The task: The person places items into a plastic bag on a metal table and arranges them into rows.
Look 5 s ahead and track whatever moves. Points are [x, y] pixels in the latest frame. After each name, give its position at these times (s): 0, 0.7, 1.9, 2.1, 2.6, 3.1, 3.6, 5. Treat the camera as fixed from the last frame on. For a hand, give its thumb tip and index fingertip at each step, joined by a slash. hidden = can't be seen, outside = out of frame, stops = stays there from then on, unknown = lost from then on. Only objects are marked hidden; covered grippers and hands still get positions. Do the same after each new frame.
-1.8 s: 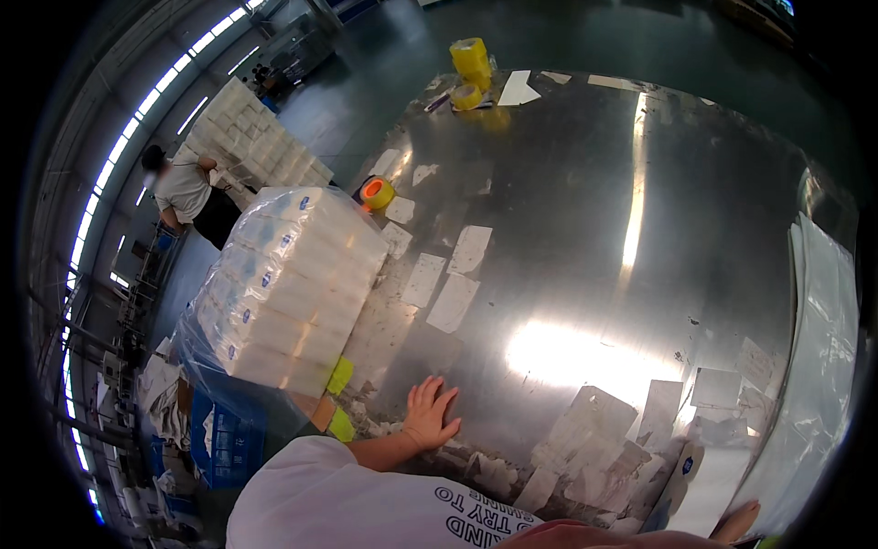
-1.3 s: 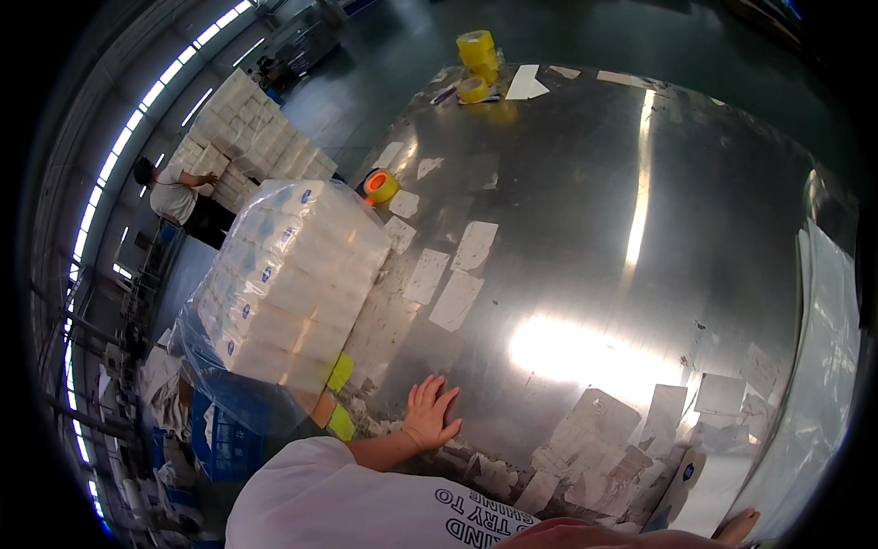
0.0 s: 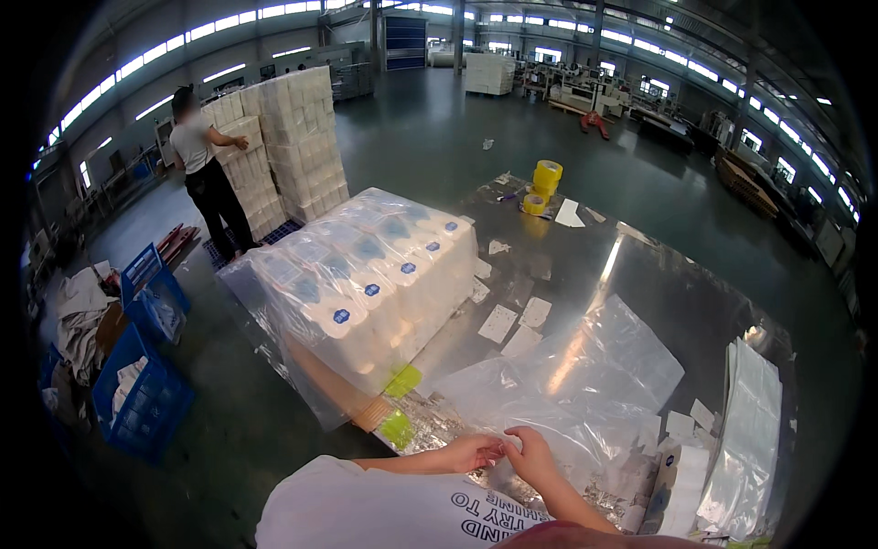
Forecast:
clear plastic bag: [569, 391] [528, 373] [543, 395] [538, 398] [535, 400] [534, 396] [555, 423] [529, 385]
left hand: [494, 439]/[504, 441] [444, 424]/[441, 422] [495, 426]/[502, 388] [514, 406]/[518, 370] [510, 355]/[478, 321] [467, 316]/[476, 309] [454, 373]/[460, 371] [463, 417]/[467, 416]
right hand: [504, 442]/[509, 431] [592, 455]/[593, 457] [641, 421]/[609, 420] [592, 433]/[553, 427] [554, 454]/[516, 445] [550, 478]/[566, 453] [662, 488]/[665, 487] outside

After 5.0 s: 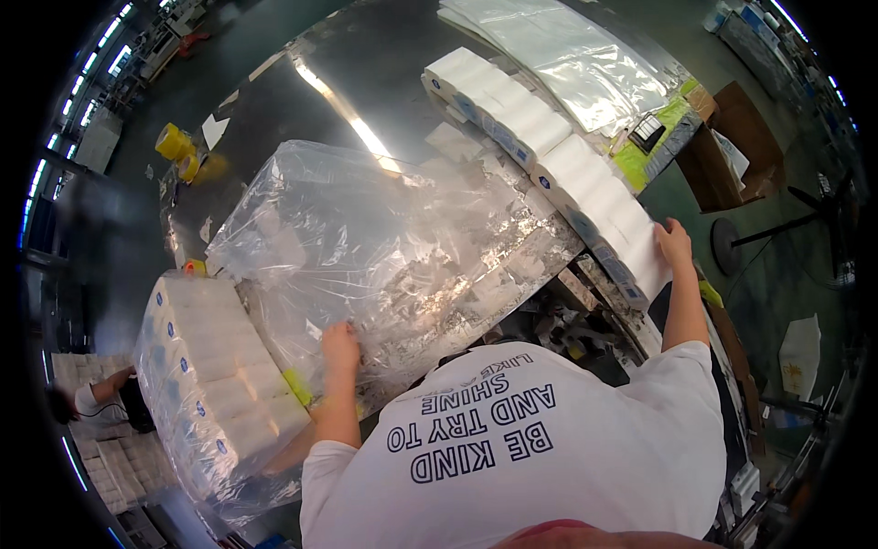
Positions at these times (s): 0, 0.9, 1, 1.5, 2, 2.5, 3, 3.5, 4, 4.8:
clear plastic bag: [343, 247] [339, 232] [333, 235] [299, 251] [313, 260] [331, 234] [341, 234] [353, 244] [342, 259] [309, 270]
wrapped pack of toilet rolls: [604, 220] [512, 275] [513, 273] [450, 337] [312, 191] [271, 185] stops
wrapped pack of toilet rolls: [494, 103] [494, 103] [494, 103] [494, 103] [494, 103] [494, 103] [494, 103] [479, 130] [512, 280] [468, 360]
left hand: [348, 335]/[348, 330] [371, 308]/[369, 303] [356, 299]/[355, 294] [348, 299]/[351, 281] [410, 395]/[427, 367] [399, 352]/[404, 343] [403, 357]/[407, 353] [366, 359]/[374, 352] [364, 342]/[375, 337] [333, 326]/[345, 311]
right hand: [655, 220]/[663, 218] [538, 293]/[530, 279] [549, 287]/[534, 277] [513, 322]/[493, 332] [358, 227]/[346, 223] [456, 315]/[447, 312] [540, 135]/[547, 130] [504, 203]/[503, 206] [554, 302]/[546, 282] [526, 327]/[512, 345]

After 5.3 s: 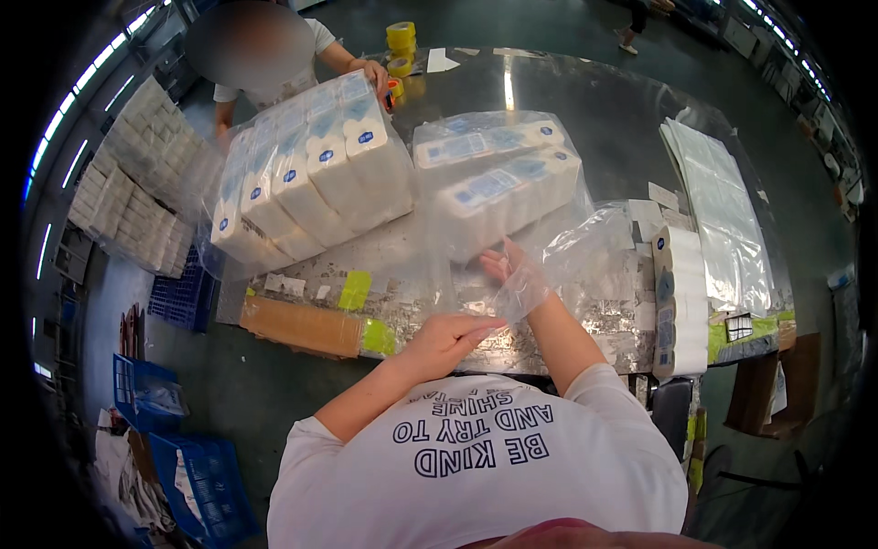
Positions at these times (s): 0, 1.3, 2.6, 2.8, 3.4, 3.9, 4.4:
clear plastic bag: [508, 213] [513, 230] [504, 210] [493, 208] [496, 219] stops
wrapped pack of toilet rolls: [508, 199] [492, 156] stops
wrapped pack of toilet rolls: [679, 302] [672, 302] [529, 375] [535, 334] [496, 190] stops
left hand: [486, 333]/[503, 319] [477, 320]/[486, 317] [502, 302]/[518, 288] [479, 319]/[494, 304] [471, 337]/[482, 327] [454, 340]/[452, 309] [456, 334]/[454, 305]
right hand: [502, 241]/[490, 237] [647, 349]/[647, 353] [563, 383]/[538, 387] [563, 345]/[536, 343] [534, 301]/[542, 279] [571, 336]/[583, 315] [578, 336]/[588, 315]

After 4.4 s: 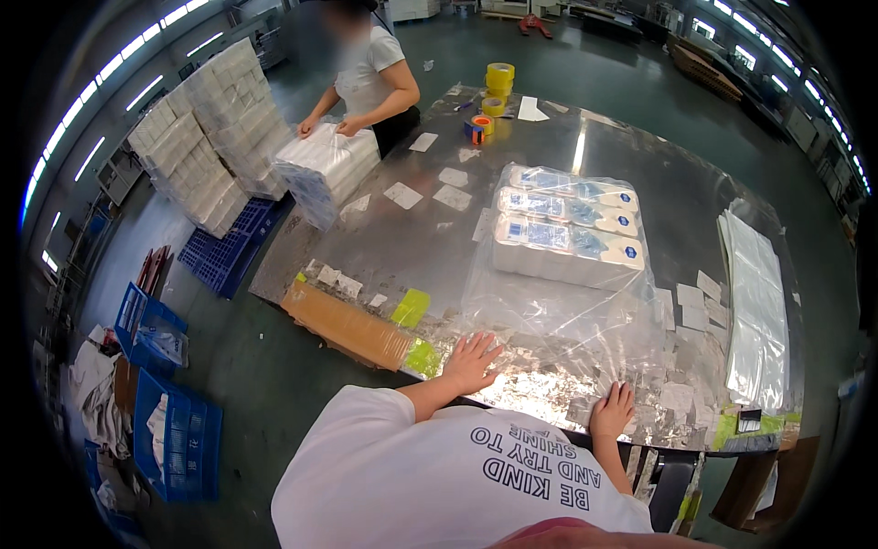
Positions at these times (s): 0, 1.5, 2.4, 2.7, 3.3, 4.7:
wrapped pack of toilet rolls: hidden hidden [684, 484] [687, 444] [660, 402] [617, 368]
left hand: [495, 373]/[501, 346] [495, 371]/[498, 346] [482, 370]/[489, 344] [481, 369]/[490, 344] [481, 369]/[488, 343] [536, 364]/[548, 354]
right hand: [604, 401]/[617, 384] [604, 401]/[617, 384] [682, 424]/[684, 419] [706, 491]/[703, 497] [630, 435]/[632, 434] [615, 387]/[599, 374]

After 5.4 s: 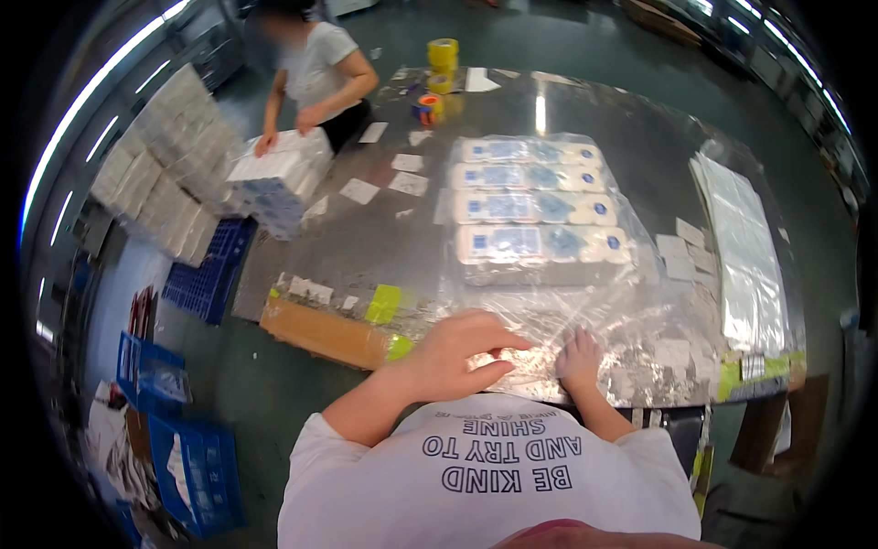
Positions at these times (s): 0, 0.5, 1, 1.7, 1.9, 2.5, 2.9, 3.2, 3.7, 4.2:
clear plastic bag: [542, 240] [554, 256] stops
wrapped pack of toilet rolls: hidden hidden hidden outside outside outside outside outside [710, 356] [694, 341]
left hand: [503, 375]/[519, 358] outside unknown
right hand: [563, 353]/[569, 333] [560, 351]/[565, 331] [561, 351]/[564, 332] [561, 351]/[564, 332] [560, 350]/[564, 330] [561, 351]/[564, 331] [561, 351]/[563, 332] [561, 351]/[564, 332] [694, 377]/[702, 372] [662, 374]/[651, 381]

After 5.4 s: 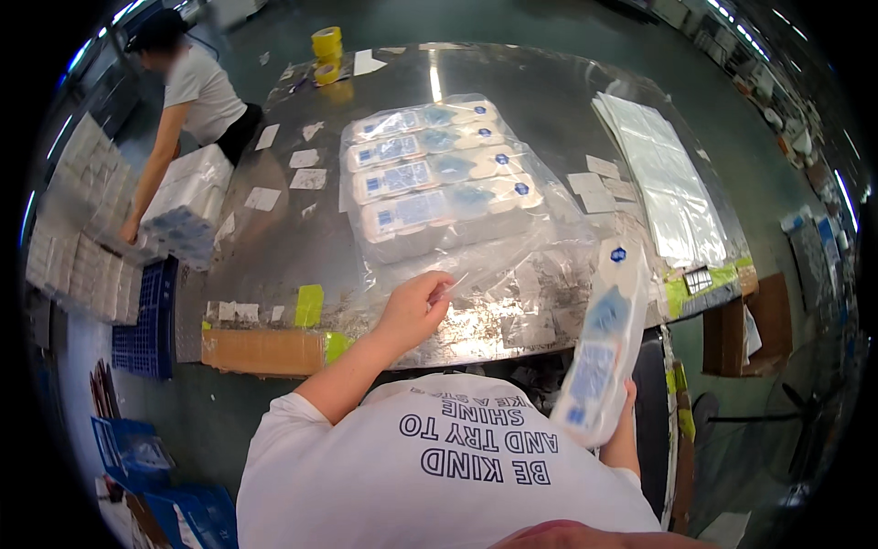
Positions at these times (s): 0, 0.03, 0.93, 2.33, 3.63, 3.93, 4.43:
wrapped pack of toilet rolls: [604, 340] [606, 345] [453, 246] stops
left hand: [447, 298]/[447, 284] [448, 295]/[449, 280] [453, 313]/[462, 298] [414, 336]/[413, 311] [414, 335]/[413, 311] unknown
right hand: [617, 370]/[595, 361] [616, 374]/[594, 366] [464, 287]/[474, 264] [510, 320]/[514, 298] stops

